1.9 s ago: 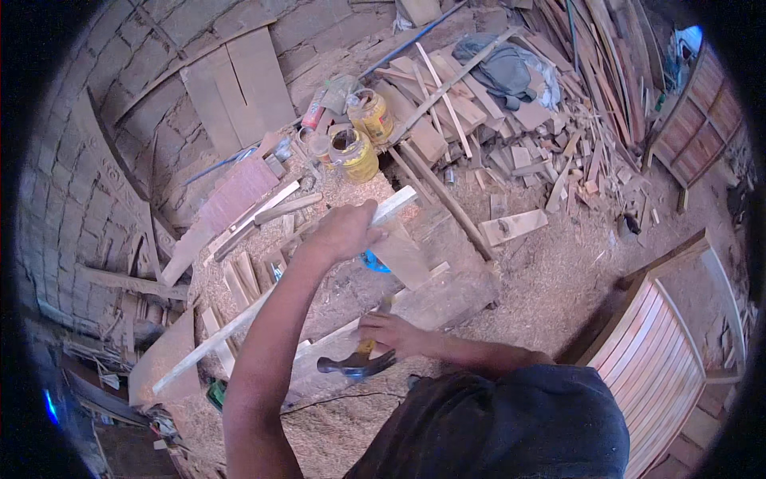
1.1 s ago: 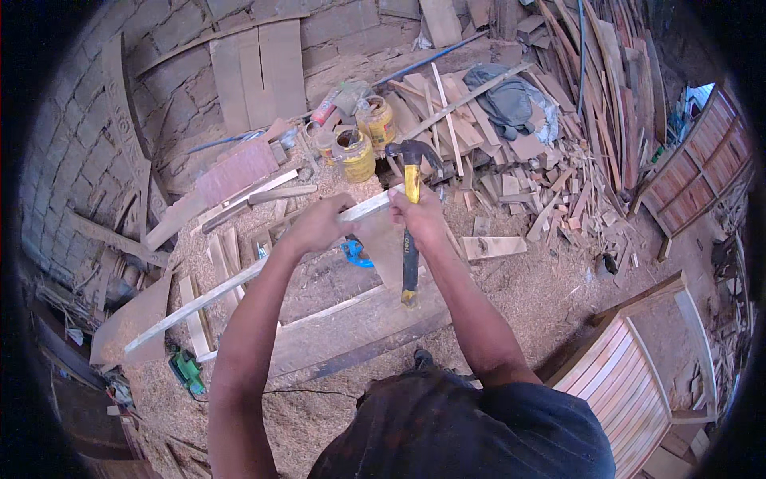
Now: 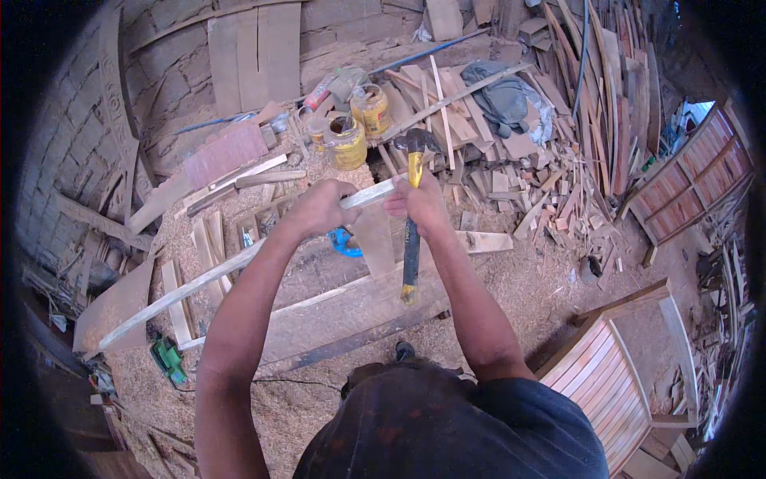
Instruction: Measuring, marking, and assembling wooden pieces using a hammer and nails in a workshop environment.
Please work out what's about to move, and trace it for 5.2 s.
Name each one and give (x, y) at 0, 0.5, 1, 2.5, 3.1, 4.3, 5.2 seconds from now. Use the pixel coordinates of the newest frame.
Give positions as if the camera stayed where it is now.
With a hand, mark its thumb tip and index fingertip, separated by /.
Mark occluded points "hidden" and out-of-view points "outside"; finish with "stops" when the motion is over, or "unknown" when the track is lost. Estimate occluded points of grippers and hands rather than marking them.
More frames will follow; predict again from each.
claw hammer with yellow and black handle: (414, 200) (424, 211) (434, 211) (417, 219) (415, 219) (435, 192) (408, 209)
long curved wooden strip with plywood panel: (249, 254) (261, 249) (293, 247) (266, 262) (261, 265) (262, 262) (247, 260)
left hand: (354, 214)/(354, 200) (351, 220)/(353, 212) (309, 217)/(309, 216) (362, 202)/(365, 202) (370, 213)/(371, 207) (371, 207)/(370, 201) (345, 226)/(334, 217)
right hand: (395, 178)/(398, 175) (405, 190)/(408, 185) (415, 205)/(421, 200) (400, 197)/(401, 192) (398, 198)/(396, 193) (412, 192)/(413, 156) (388, 185)/(394, 179)

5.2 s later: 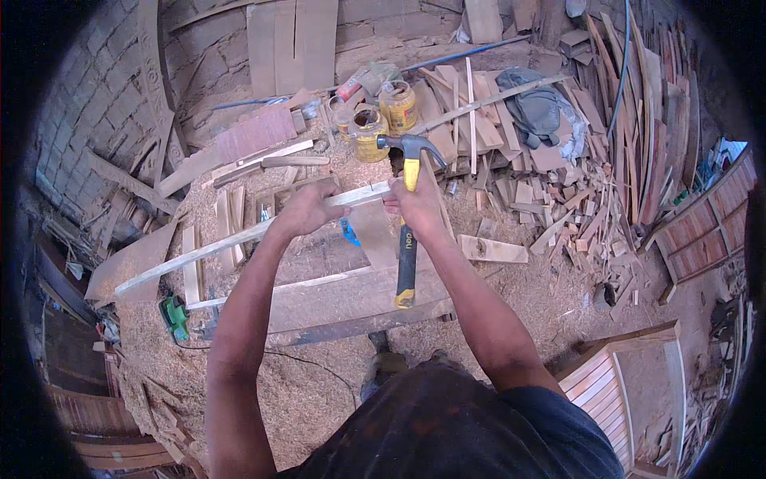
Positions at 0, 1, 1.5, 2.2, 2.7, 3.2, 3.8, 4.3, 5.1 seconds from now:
claw hammer with yellow and black handle: (409, 206) (412, 209) (412, 211) (411, 211) (413, 210) (427, 182) (453, 199) (419, 172) (420, 192)
long curved wooden strip with plywood panel: (251, 234) (260, 226) (263, 225) (262, 227) (263, 226) (269, 224) (268, 223) (266, 224) (262, 229)
left hand: (346, 215)/(338, 205) (372, 211)/(364, 194) (372, 210)/(365, 193) (373, 209)/(366, 193) (371, 208)/(365, 194) (371, 208)/(367, 192) (372, 207)/(365, 196) (371, 207)/(367, 192) (374, 206)/(372, 192)
right hand: (392, 181)/(400, 176) (392, 183)/(402, 171) (392, 184)/(401, 176) (391, 182)/(400, 176) (393, 183)/(402, 177) (428, 188)/(417, 146) (443, 192)/(447, 155) (413, 165)/(398, 122) (416, 195)/(405, 153)

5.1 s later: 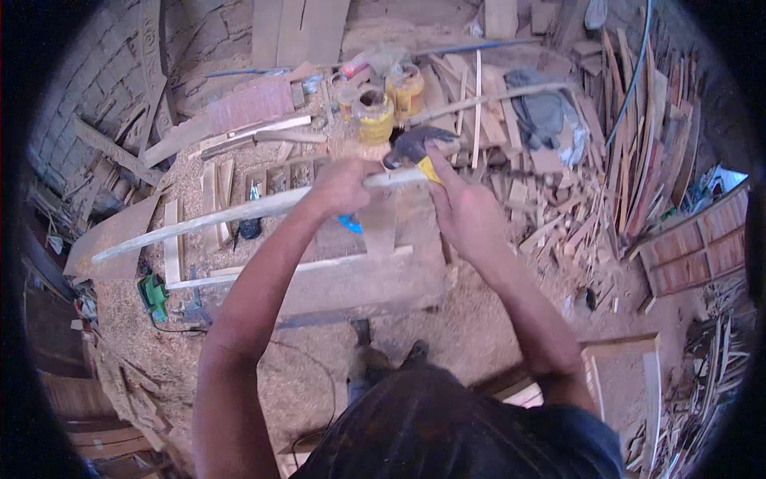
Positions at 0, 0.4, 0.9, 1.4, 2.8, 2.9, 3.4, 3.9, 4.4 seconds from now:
claw hammer with yellow and black handle: (443, 186) (438, 194) (452, 188) (474, 220) (464, 158) (449, 163) (441, 170) (433, 144) (423, 137)
long curved wooden strip with plywood panel: (257, 208) (252, 208) (252, 206) (255, 206) (242, 214) (245, 212) (240, 213) (253, 212) (256, 216)
left hand: (383, 193)/(381, 178) (383, 198)/(380, 181) (384, 195)/(379, 178) (379, 203)/(353, 186) (386, 205)/(359, 191) (386, 206)/(358, 191) (385, 207)/(357, 197) (385, 211)/(356, 198) (386, 213)/(357, 203)
right hand: (438, 188)/(431, 142) (436, 181)/(436, 136) (446, 186)/(448, 139) (465, 214)/(470, 176) (429, 171)/(439, 154) (415, 174)/(428, 157) (406, 187)/(416, 168) (402, 169)/(409, 153) (397, 163)/(400, 151)

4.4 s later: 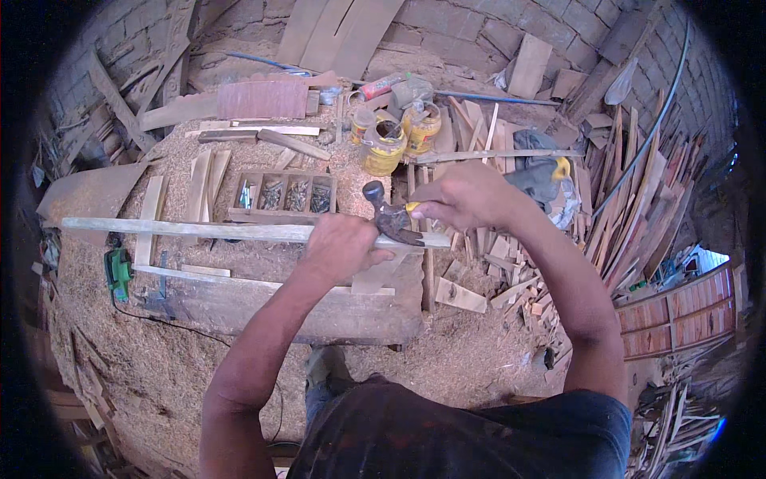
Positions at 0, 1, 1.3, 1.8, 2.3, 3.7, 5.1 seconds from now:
claw hammer with yellow and black handle: (449, 198) (452, 213) (461, 235) (458, 279) (436, 260) (462, 254) (534, 220)
long curved wooden strip with plywood panel: (251, 231) (248, 256) (248, 226) (251, 213) (248, 220) (251, 225) (267, 224)
left hand: (388, 261)/(360, 243) (386, 275)/(361, 253) (386, 253)/(361, 229) (386, 243)/(360, 218) (386, 245)/(363, 223) (378, 238)/(366, 218) (376, 244)/(367, 223)
right hand: (418, 219)/(420, 204) (410, 213)/(427, 210) (430, 218)/(447, 210) (452, 282)/(454, 269) (435, 264)/(444, 251) (458, 260)/(463, 225) (505, 240)/(537, 198)

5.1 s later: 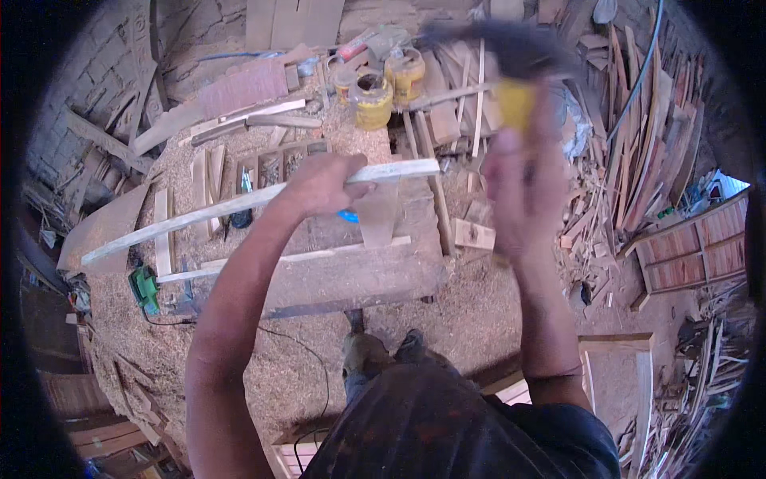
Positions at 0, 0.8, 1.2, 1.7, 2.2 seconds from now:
claw hammer with yellow and black handle: (517, 126) (438, 190) (439, 181) (441, 175) (434, 176)
long curved wooden strip with plywood panel: (257, 198) (247, 207) (257, 222) (266, 233) (270, 213)
left hand: (368, 191)/(357, 173) (373, 196)/(366, 179) (313, 221)/(312, 213) (328, 181)/(325, 178) (314, 160)/(316, 158)
right hand: (490, 153)/(515, 101) (421, 183)/(434, 151) (418, 179)/(425, 174) (421, 176)/(431, 175) (413, 174)/(422, 172)

